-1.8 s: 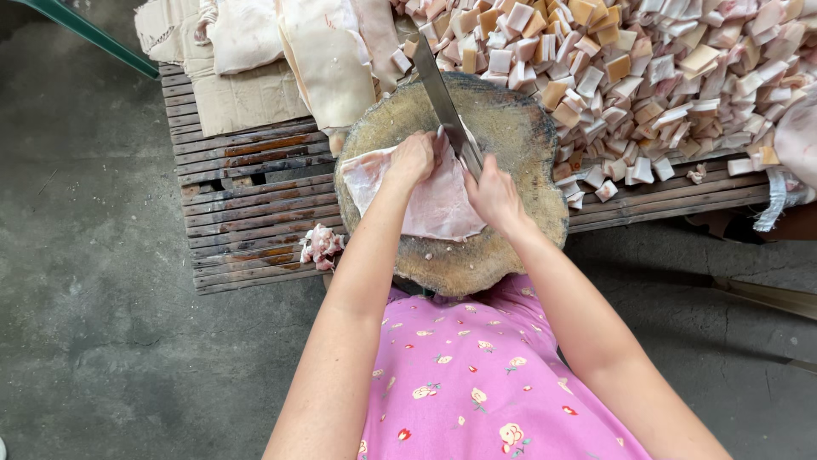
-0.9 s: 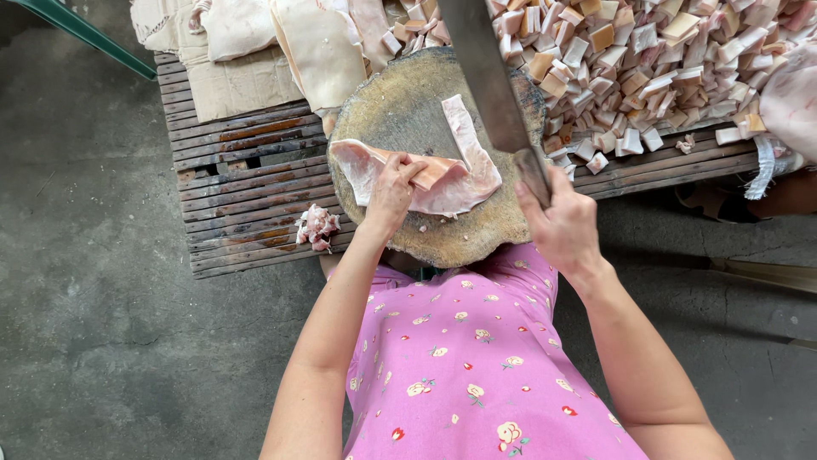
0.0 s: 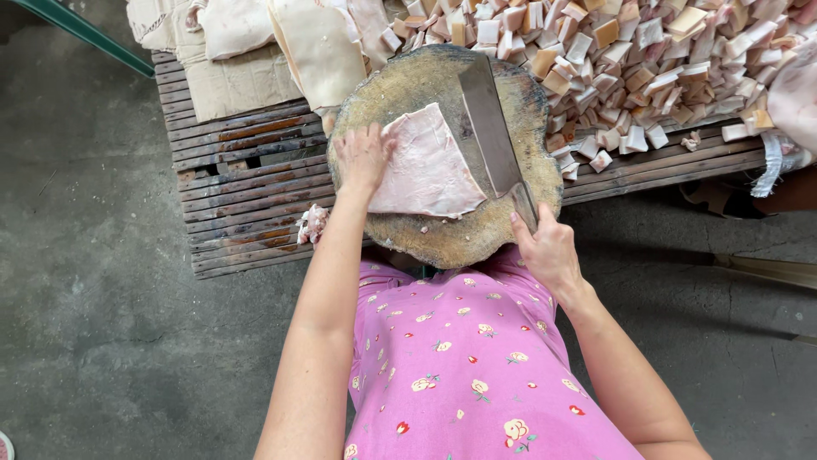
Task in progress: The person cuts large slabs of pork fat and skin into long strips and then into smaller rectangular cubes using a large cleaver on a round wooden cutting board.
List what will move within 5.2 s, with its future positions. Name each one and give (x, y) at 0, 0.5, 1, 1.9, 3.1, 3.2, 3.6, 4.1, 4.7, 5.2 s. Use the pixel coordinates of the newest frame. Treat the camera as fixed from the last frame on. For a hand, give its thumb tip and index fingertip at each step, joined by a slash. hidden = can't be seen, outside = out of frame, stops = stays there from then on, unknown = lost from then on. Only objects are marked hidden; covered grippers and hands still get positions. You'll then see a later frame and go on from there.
large steel cleaver: (492, 132) (445, 109) (437, 138) (483, 101) (420, 107) (414, 143) (406, 127) (428, 125) (436, 150) (442, 121)
slab of pork fat and skin: (419, 166) (419, 171) (413, 180) (404, 191) (393, 173) (393, 176) (402, 182) (398, 178) (396, 183) (398, 164)
left hand: (395, 143)/(377, 131) (383, 149)/(374, 123) (417, 151)/(401, 125) (400, 185)/(410, 168) (344, 146)/(336, 124) (368, 147)/(353, 119) (409, 160)/(400, 144) (387, 158)/(393, 144) (384, 176)/(390, 159) (363, 129)/(346, 104)
right hand: (512, 218)/(526, 217) (484, 203)/(498, 194) (465, 210)/(485, 204) (511, 217)/(525, 206) (446, 189)/(463, 178) (447, 199)/(464, 189) (442, 189)/(461, 179) (466, 191)/(481, 179) (474, 225)/(493, 220) (474, 205)/(490, 200)

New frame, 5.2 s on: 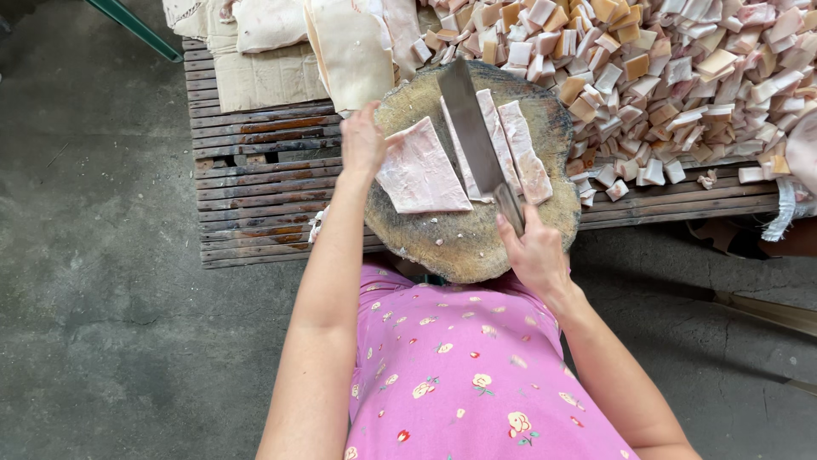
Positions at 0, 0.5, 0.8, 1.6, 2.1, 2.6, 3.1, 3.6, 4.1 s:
large steel cleaver: (474, 132) (431, 141) (420, 124) (462, 92) (460, 160) (447, 95) (412, 134) (419, 124) (430, 164)
slab of pork fat and skin: (419, 170) (418, 171) (418, 177) (418, 183) (411, 179) (411, 157) (409, 175) (413, 183) (412, 190)
left hand: (388, 132)/(374, 107) (407, 143)/(396, 122) (414, 151)/(402, 127) (391, 178)/(398, 160) (395, 165)/(399, 154) (355, 133)/(347, 112) (400, 149)/(390, 134) (393, 170)/(400, 155) (393, 183)/(402, 171)
right hand: (497, 215)/(512, 213) (455, 218)/(475, 211) (445, 195)/(466, 186) (490, 204)/(507, 200) (493, 231)/(510, 229) (481, 196)/(496, 194) (444, 203)/(461, 196) (451, 193)/(463, 196) (456, 233)/(475, 225)

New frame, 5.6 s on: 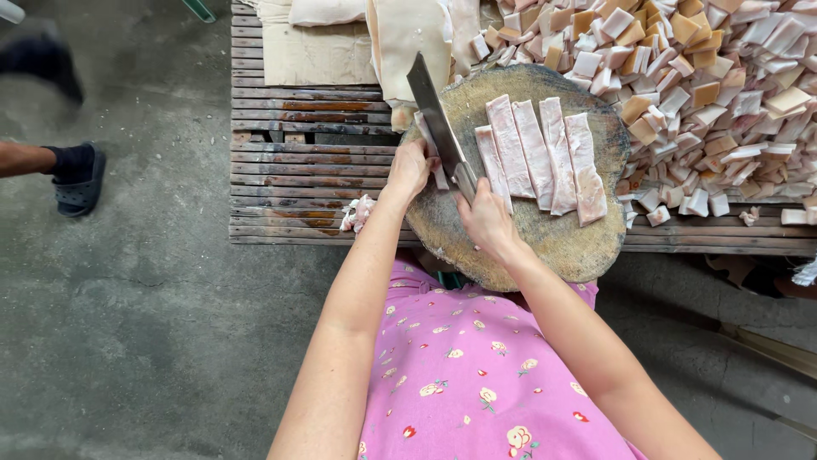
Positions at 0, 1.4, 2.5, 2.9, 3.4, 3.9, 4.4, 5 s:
large steel cleaver: (437, 119) (604, 166) (517, 185) (607, 185) (628, 143) (594, 135) (546, 142) (621, 170)
short pork fat strip: hidden (430, 190) (411, 181) (498, 133) (540, 165) (527, 167) (523, 165) hidden
left hand: (435, 160)/(427, 159) (417, 178)/(418, 175) (418, 184)/(410, 169) (490, 161)/(489, 127) (515, 160)/(510, 155) (512, 167)/(507, 160) (513, 166)/(506, 157) (562, 183)/(561, 162)
right hand: (458, 195)/(478, 191) (595, 235)/(615, 233) (525, 262)/(537, 266) (591, 260)/(601, 259) (610, 242)/(622, 235) (590, 212)/(599, 216) (545, 219)/(563, 220) (590, 245)/(597, 253)

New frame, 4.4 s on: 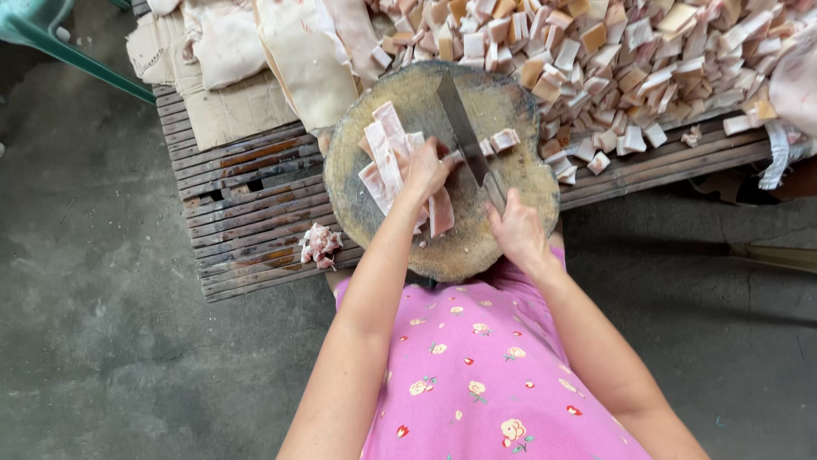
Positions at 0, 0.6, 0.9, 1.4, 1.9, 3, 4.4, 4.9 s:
large steel cleaver: (463, 132) (542, 137) (547, 135) (540, 136) (523, 148) (528, 152) (478, 129) (461, 151)
long pork fat strip: hidden hidden hidden (388, 144) (386, 148) (500, 130) (454, 170) (453, 175)
handful of pork fat cubes: (502, 141) (495, 151) (464, 112) hidden hidden hidden hidden hidden
left hand: (450, 160)/(442, 153) (502, 163)/(496, 142) (481, 118)/(461, 98) (336, 132)/(328, 120) (379, 163)/(359, 141) (466, 138)/(466, 129) (442, 172)/(436, 166) (445, 168)/(440, 165)
right hand: (485, 204)/(505, 199) (534, 217)/(545, 222) (537, 214)/(548, 219) (540, 214)/(554, 215) (529, 228)/(547, 228) (529, 226)/(545, 231) (500, 198)/(518, 200) (483, 210)/(501, 208)

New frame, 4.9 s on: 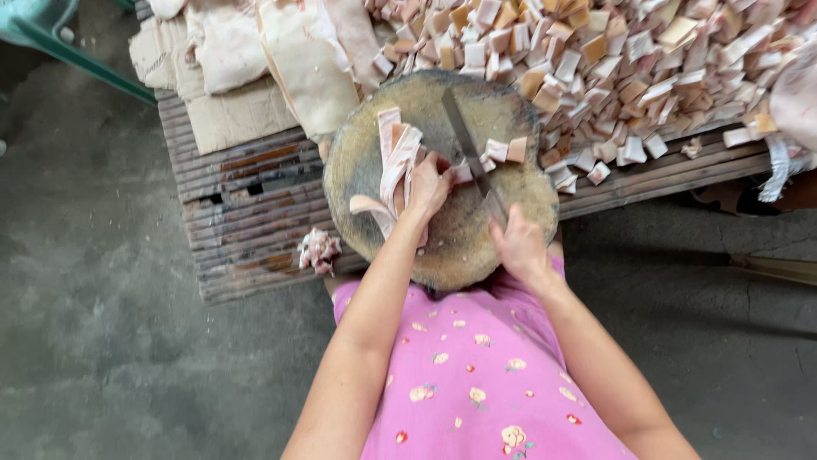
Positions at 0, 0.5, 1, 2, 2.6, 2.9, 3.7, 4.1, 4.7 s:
large steel cleaver: (468, 147) (553, 141) (553, 144) (544, 149) (508, 116) (502, 64) (493, 111) (474, 128) (466, 135)
long pork fat strip: (424, 204) (424, 204) (424, 204) (432, 187) (449, 145) (457, 140) (451, 154) (447, 159) (443, 165)
handful of pork fat cubes: (503, 152) (515, 139) (437, 23) hidden hidden hidden hidden hidden hidden
left hand: (451, 164)/(446, 160) (497, 160)/(525, 128) (445, 30)/(429, 2) (449, 210)/(434, 196) (426, 163)/(417, 149) (424, 156)/(425, 145) (431, 161)/(428, 150) stops
right hand: (489, 207)/(507, 205) (545, 219)/(555, 223) (541, 224)/(553, 231) (549, 227)/(560, 225) (530, 197)/(545, 186) (506, 171)/(525, 167) (514, 186)/(527, 183) (496, 194)/(513, 195) (489, 201)/(508, 197)

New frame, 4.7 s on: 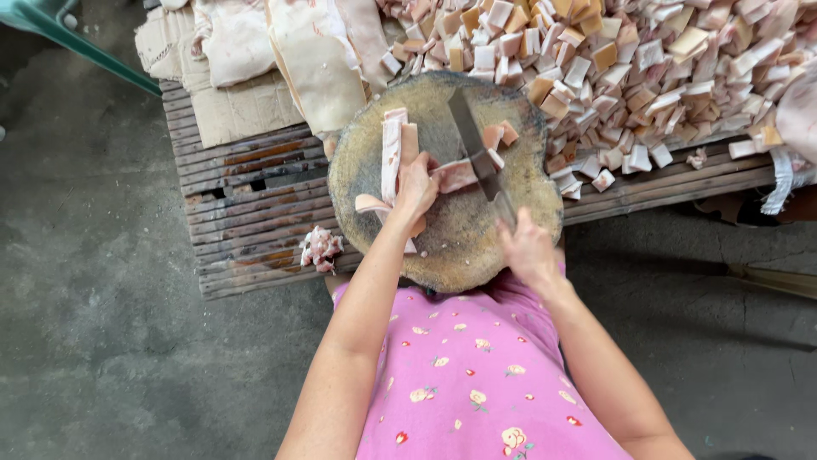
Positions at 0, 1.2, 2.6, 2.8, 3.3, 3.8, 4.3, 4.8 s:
large steel cleaver: (475, 144) (451, 149) (511, 146) (517, 127) (522, 167) (535, 161) (533, 132) (500, 134)
pork strip with tan skin: (410, 148) (410, 148) (410, 148) (410, 148) (410, 148) (489, 185) (481, 173) (465, 177)
handful of pork fat cubes: (499, 138) (499, 138) (476, 111) outside hidden hidden hidden hidden
left hand: (441, 165)/(435, 161) (445, 173)/(439, 161) (474, 110)/(469, 89) outside (406, 173)/(393, 168) (453, 205)/(464, 188) (449, 196)/(440, 171) (415, 180)/(417, 176)
right hand: (496, 211)/(515, 207) (475, 229)/(494, 220) (518, 234)/(526, 236) (528, 224)/(540, 214) (534, 245)/(552, 235) (539, 240)/(550, 237) (541, 221)/(557, 211) (518, 212)/(536, 211)

